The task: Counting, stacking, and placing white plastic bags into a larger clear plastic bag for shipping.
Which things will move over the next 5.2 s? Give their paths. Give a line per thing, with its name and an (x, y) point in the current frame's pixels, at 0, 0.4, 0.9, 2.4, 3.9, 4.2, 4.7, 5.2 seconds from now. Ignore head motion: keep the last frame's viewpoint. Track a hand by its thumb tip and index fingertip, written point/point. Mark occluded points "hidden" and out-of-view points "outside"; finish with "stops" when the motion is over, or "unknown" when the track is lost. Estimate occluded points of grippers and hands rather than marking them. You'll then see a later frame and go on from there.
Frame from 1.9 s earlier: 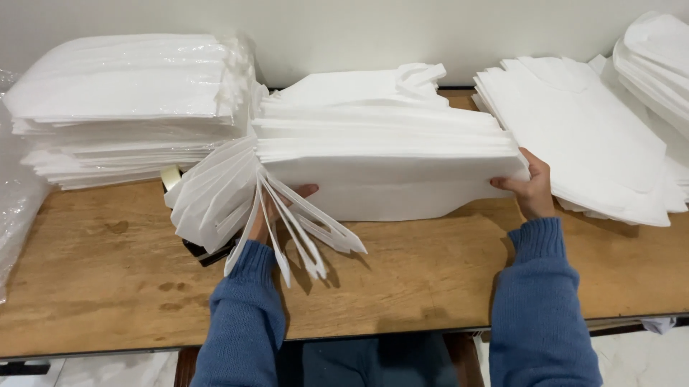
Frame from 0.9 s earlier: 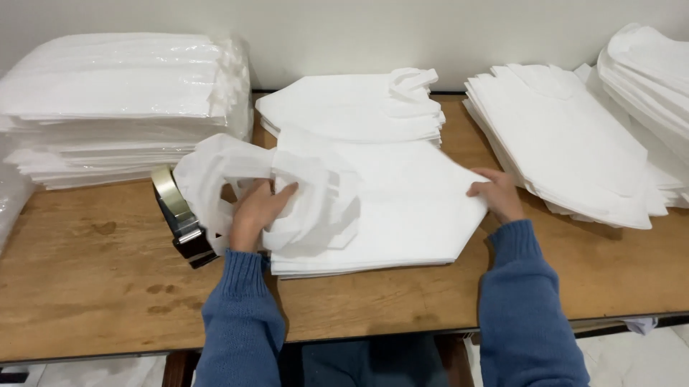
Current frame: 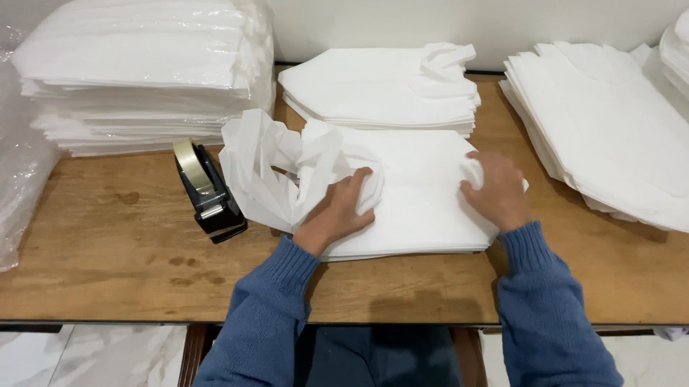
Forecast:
left hand: (373, 214)/(368, 171) (308, 153)/(278, 115) (282, 142)/(248, 127) (327, 158)/(318, 138) (248, 150)/(236, 123) (257, 147)/(237, 119) (247, 157)/(248, 142) (242, 163)/(221, 135)
right hand: (463, 186)/(466, 159) (340, 224)/(343, 196) (333, 234)/(338, 202) (488, 151)/(466, 158) (335, 253)/(326, 222) (374, 209)/(358, 177) (469, 156)/(460, 128) (485, 151)/(478, 128)

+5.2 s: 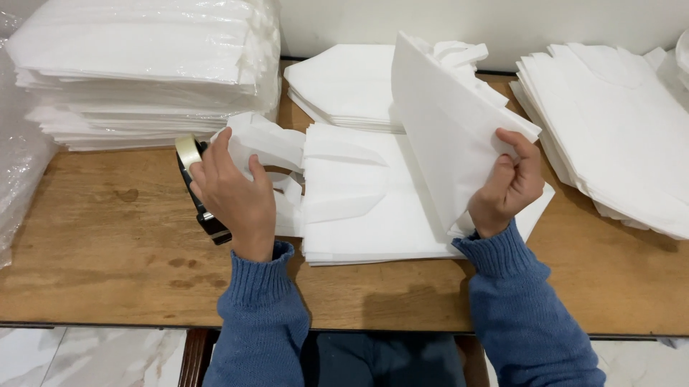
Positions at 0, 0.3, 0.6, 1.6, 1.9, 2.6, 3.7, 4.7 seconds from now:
left hand: (251, 163)/(230, 134) (307, 167)/(311, 137) (280, 171)/(279, 136) (313, 184)/(318, 166) (318, 181)/(322, 154) (262, 158)/(254, 156) (307, 175)/(279, 171) (341, 183)/(316, 172)
right hand: (507, 158)/(501, 134) (500, 163)/(492, 140) (503, 166)/(496, 143) (347, 255)/(350, 212) (342, 242)/(348, 204) (417, 178)/(453, 149) (425, 174)/(461, 149) (430, 172)/(468, 148)

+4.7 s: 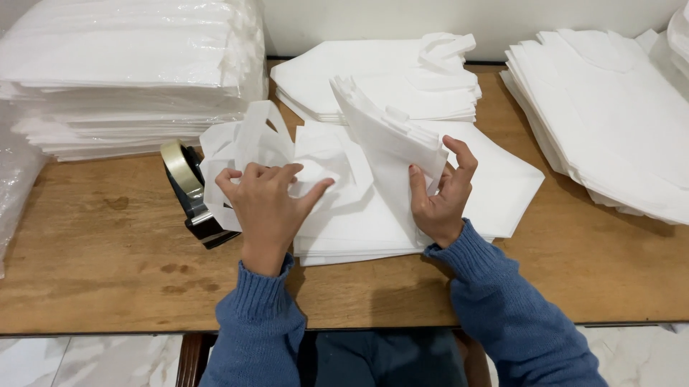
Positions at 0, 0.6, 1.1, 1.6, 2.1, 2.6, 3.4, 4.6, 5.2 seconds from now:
left hand: (325, 183)/(300, 172) (308, 179)/(284, 176) (294, 196)/(288, 177) (312, 194)/(303, 170) (311, 175)/(308, 163) (255, 171)/(228, 144) (248, 175)/(261, 166) (298, 186)/(303, 182) (295, 188)/(287, 169)
right hand: (414, 167)/(451, 141) (437, 154)/(488, 135) (432, 159)/(477, 140) (369, 203)/(381, 174) (342, 224)/(338, 190) (391, 181)/(386, 173) (390, 180)/(388, 169) (363, 206)/(355, 183) (323, 254)/(330, 204)

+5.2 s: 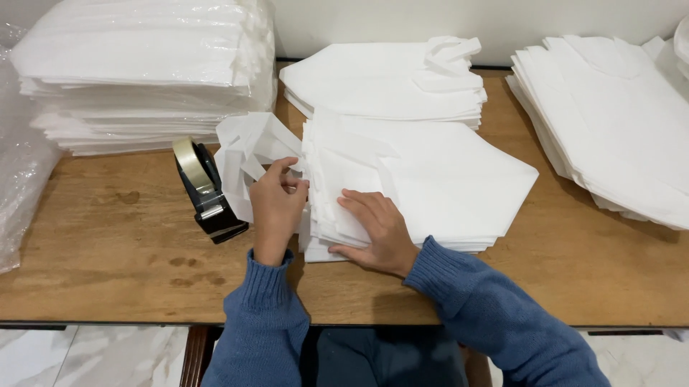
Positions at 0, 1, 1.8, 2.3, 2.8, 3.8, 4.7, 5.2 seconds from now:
left hand: (303, 185)/(295, 166) (318, 184)/(304, 157) (308, 208)/(299, 187) (307, 199)/(311, 170) (270, 181)/(229, 158) (306, 206)/(298, 191) (268, 227)/(286, 200) (274, 221)/(285, 199)
right hand: (329, 249)/(337, 201) (415, 170)/(422, 155) (388, 195)/(389, 178) (330, 256)/(346, 198) (389, 188)/(393, 168) (366, 209)/(360, 190) (384, 189)/(386, 174) (394, 182)/(403, 167)

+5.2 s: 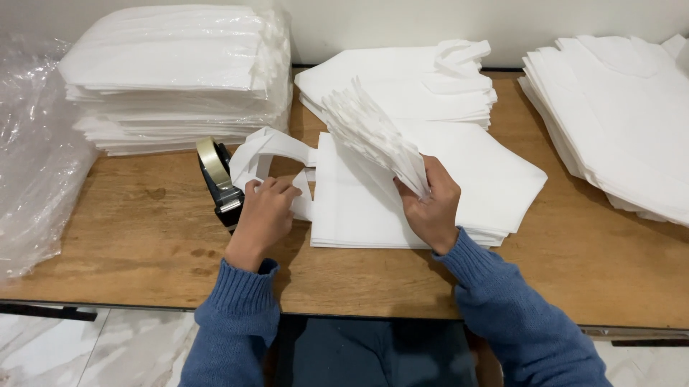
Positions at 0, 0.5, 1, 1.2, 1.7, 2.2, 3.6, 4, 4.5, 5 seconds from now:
left hand: (288, 214)/(298, 194) (317, 194)/(311, 157) (348, 221)/(353, 208) (316, 203)/(307, 199) (325, 218)/(330, 200) (309, 217)/(300, 209) (285, 173)/(254, 147) (303, 172)/(297, 157) (346, 218)/(354, 202) (318, 198)/(308, 192)
right hand: (400, 176)/(409, 161) (403, 174)/(412, 160) (443, 157)/(466, 147) (400, 182)/(410, 170) (351, 239)/(353, 195) (396, 185)/(401, 166) (405, 177)/(414, 161) (418, 168)/(430, 156) (465, 153)/(482, 143) (437, 162)/(453, 154)

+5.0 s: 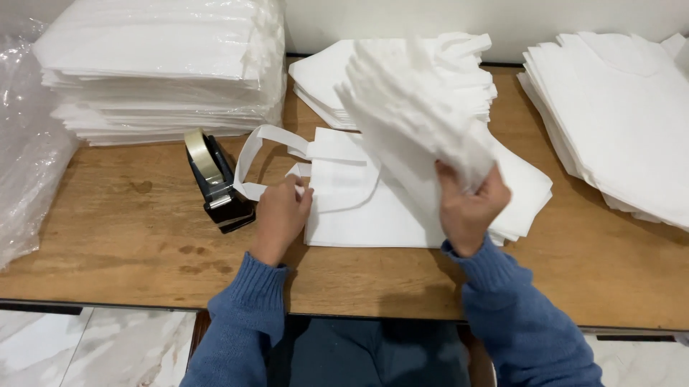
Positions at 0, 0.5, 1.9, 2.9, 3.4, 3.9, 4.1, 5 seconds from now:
stack of white bags with loop handles: (418, 172) (412, 181) (422, 171) (414, 184) (408, 183) (410, 197) (415, 168) (399, 142)
left hand: (314, 194)/(305, 187) (307, 197)/(306, 188) (338, 185)/(284, 138) (342, 169)/(304, 147) (343, 159)/(305, 141) (351, 190)/(327, 165) (333, 180)/(296, 129) (317, 189)/(289, 145)
right hand: (441, 161)/(458, 153) (347, 231)/(345, 198) (446, 156)/(467, 146) (393, 203)/(409, 161) (499, 172)/(525, 160) (508, 201)/(514, 180) (531, 181)/(539, 155) (527, 173)/(552, 128)

